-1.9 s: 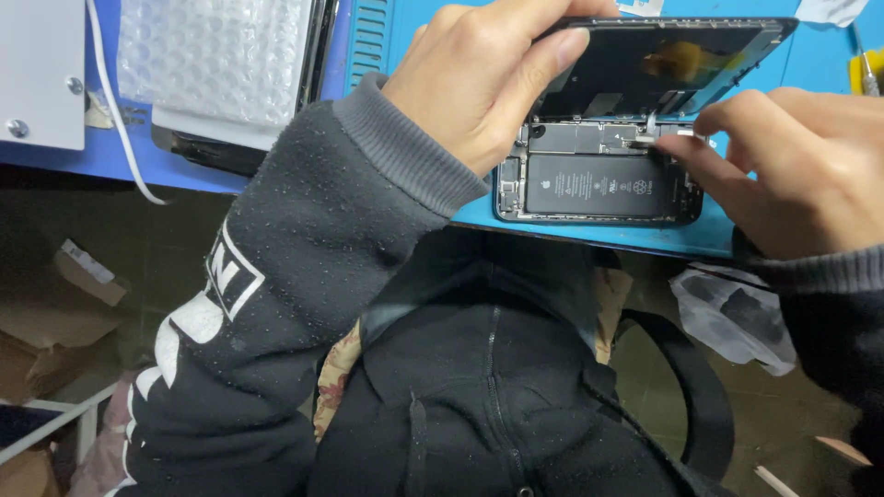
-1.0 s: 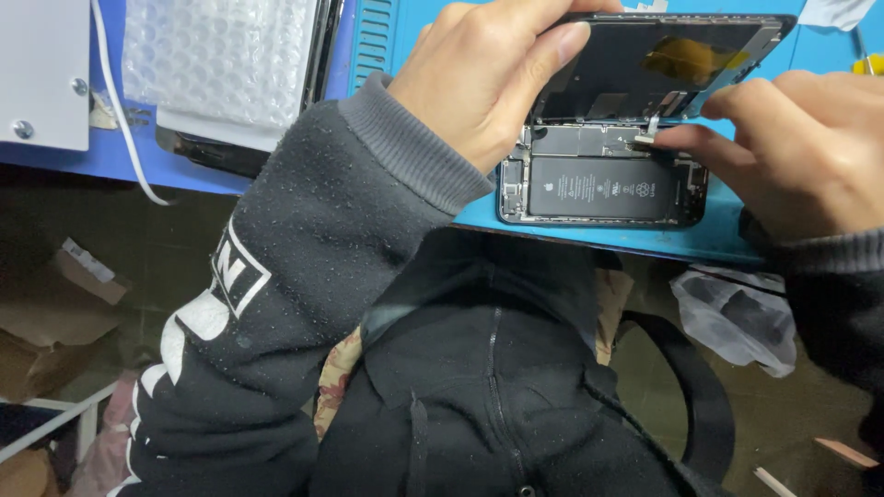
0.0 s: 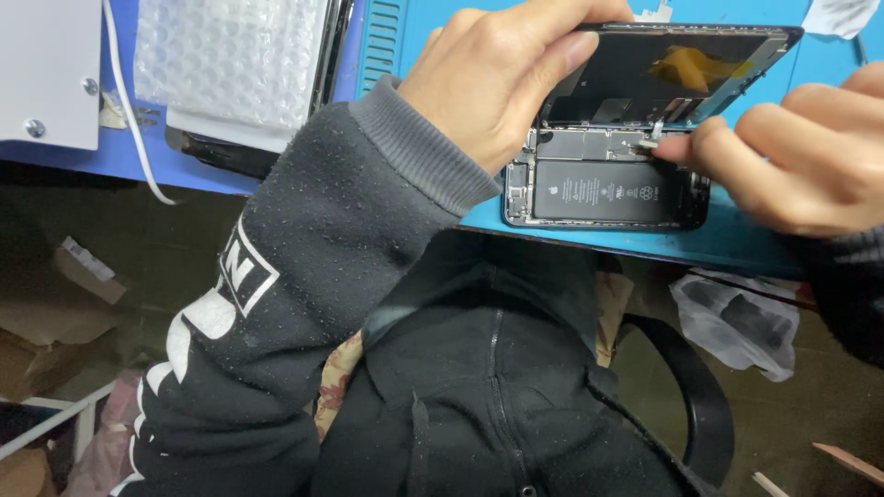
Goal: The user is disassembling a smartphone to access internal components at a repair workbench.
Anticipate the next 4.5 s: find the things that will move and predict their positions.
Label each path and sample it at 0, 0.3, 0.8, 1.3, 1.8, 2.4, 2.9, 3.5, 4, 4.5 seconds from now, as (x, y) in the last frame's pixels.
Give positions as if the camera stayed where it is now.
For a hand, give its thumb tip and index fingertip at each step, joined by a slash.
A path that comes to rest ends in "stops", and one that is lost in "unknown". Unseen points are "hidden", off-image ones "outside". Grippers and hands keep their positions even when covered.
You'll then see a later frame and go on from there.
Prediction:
phone display assembly with yellow tape: (663, 73) (661, 76) (660, 75) (663, 66) (668, 57) (667, 54) (660, 51) (645, 60) stops
left hand: (589, 41)/(621, 10) (580, 47)/(621, 13) (589, 41)/(619, 12) (589, 39)/(613, 5) (576, 38)/(589, 15) (572, 35)/(591, 11) (571, 23)/outside (571, 22)/outside (566, 24)/outside (573, 22)/outside
right hand: (691, 145)/(739, 136) (686, 149)/(745, 175) (694, 201)/(695, 173) (723, 190)/(780, 221) (748, 176)/(687, 143) (722, 183)/(689, 149) (610, 197)/(644, 195) (538, 163)/(607, 182) (550, 157)/(608, 173) (545, 152)/(600, 166)

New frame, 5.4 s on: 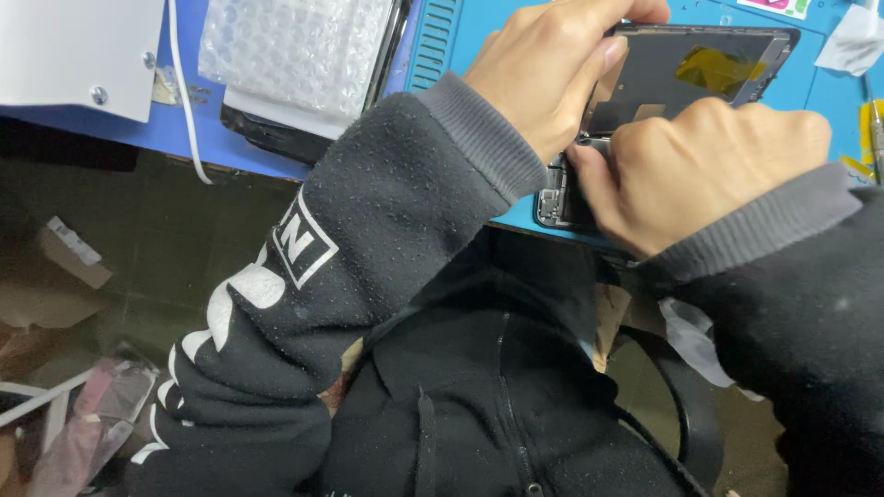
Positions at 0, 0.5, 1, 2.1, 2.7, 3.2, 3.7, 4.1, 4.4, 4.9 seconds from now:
left hand: (619, 40)/(656, 4) (616, 46)/(653, 16) (618, 34)/outside (622, 42)/(651, 8) (625, 41)/(647, 8) (623, 39)/(651, 12) (617, 41)/(642, 9) (626, 41)/(646, 12) (621, 46)/(645, 13) (627, 56)/(653, 22)
right hand: (588, 155)/(663, 179) (591, 159)/(653, 179) (587, 174)/(642, 186) (588, 152)/(666, 199) (648, 153)/(672, 157) (788, 218)/(790, 228) (613, 155)/(682, 156) (634, 149)/(648, 143) (630, 154)/(655, 155) unknown

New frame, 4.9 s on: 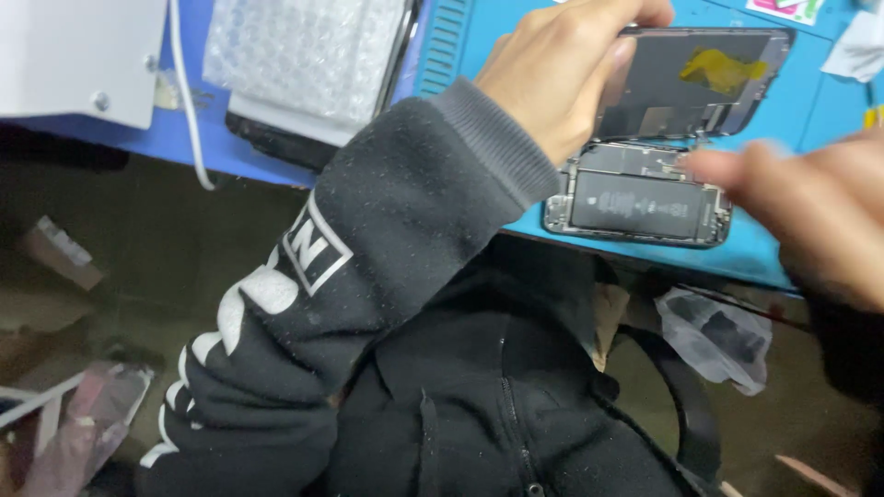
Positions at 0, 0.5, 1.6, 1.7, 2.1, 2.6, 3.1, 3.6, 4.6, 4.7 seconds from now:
phone display assembly with yellow tape: (691, 81) (771, 103) (687, 114) (681, 115) (678, 112) stops
black curved tweezers: hidden (831, 301) (745, 260) (709, 257) (676, 211) (673, 213) (661, 208) stops
left hand: (632, 45)/(659, 10) (707, 58)/(754, 35) unknown

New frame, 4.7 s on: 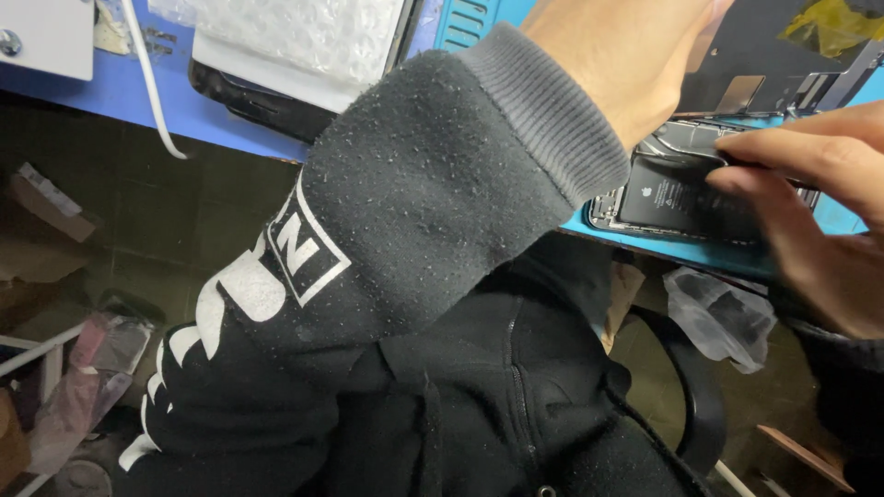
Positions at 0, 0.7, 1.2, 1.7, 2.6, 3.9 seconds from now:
phone display assembly with yellow tape: (779, 44) (782, 45) (786, 42) (785, 37) (819, 83) outside
black curved tweezers: (750, 164) (749, 158) (748, 171) (835, 206) outside outside
left hand: (696, 36)/(711, 8) (714, 27)/(719, 10) (708, 31)/(718, 5) (716, 26)/(726, 5) outside outside
right hand: (718, 181)/(729, 149) (719, 170)/(726, 137) (707, 186)/(729, 146) (822, 231)/(825, 221) outside outside

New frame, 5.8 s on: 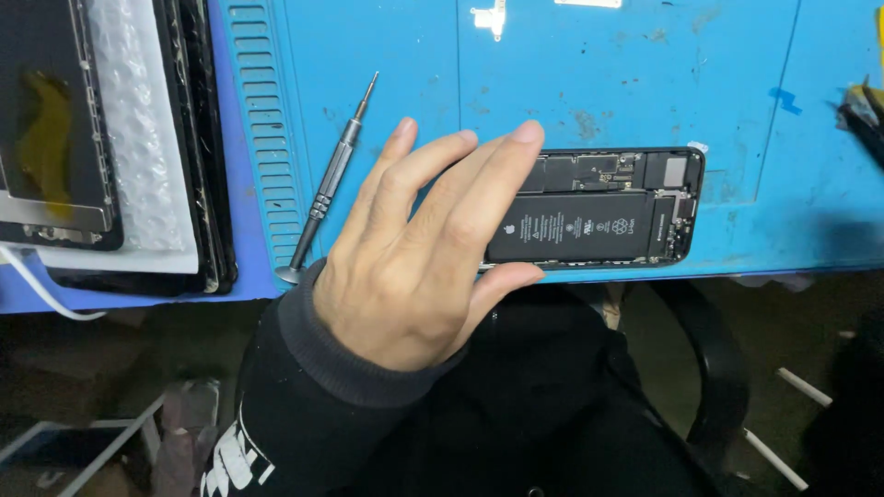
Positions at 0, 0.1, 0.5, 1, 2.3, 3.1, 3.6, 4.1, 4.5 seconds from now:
left hand: (535, 278)/(523, 134) (545, 271)/(524, 128) (549, 257)/(509, 123) (543, 259)/(515, 129) (565, 257)/(529, 117) (552, 257)/(530, 118) (560, 262)/(536, 110) (558, 266)/(533, 117) (557, 274)/(531, 124)

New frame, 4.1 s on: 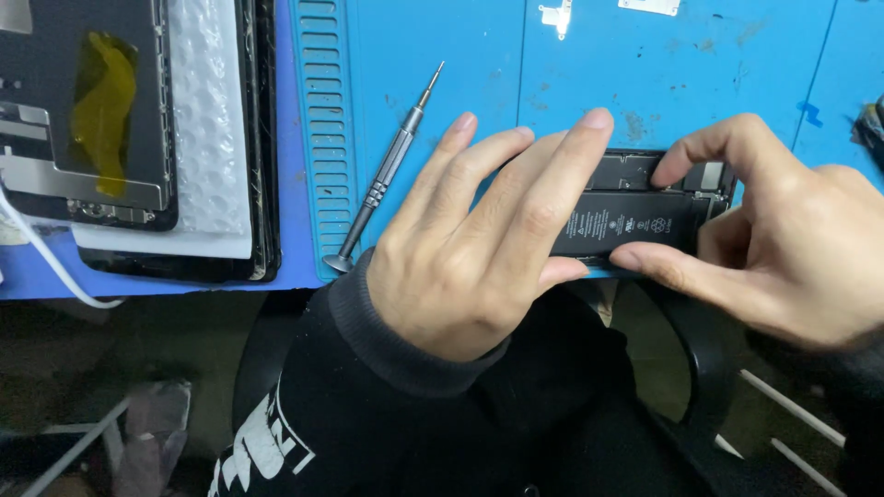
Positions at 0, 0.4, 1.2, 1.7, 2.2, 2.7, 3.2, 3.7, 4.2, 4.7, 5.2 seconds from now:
open phone body with battery: (612, 206) (612, 206) (612, 206) (612, 206) (619, 216) (657, 246) (683, 264) (694, 271) (699, 265) (714, 265) (707, 259)
left hand: (589, 270)/(590, 119) (586, 279)/(589, 126) (593, 285)/(592, 128) (575, 285)/(581, 141) (584, 297)/(607, 147) (577, 294)/(669, 237) (621, 286)/(647, 257) (618, 292)/(654, 264) (605, 304)/(648, 261) (626, 307)/(678, 268) (629, 300)/(672, 256)
right hand: (626, 264)/(688, 171) (620, 267)/(680, 165) (619, 267)/(674, 172) (723, 261)/(765, 166) (838, 243)/(868, 247) (704, 267)/(742, 219) (723, 292)/(780, 208) outside outside outside outside

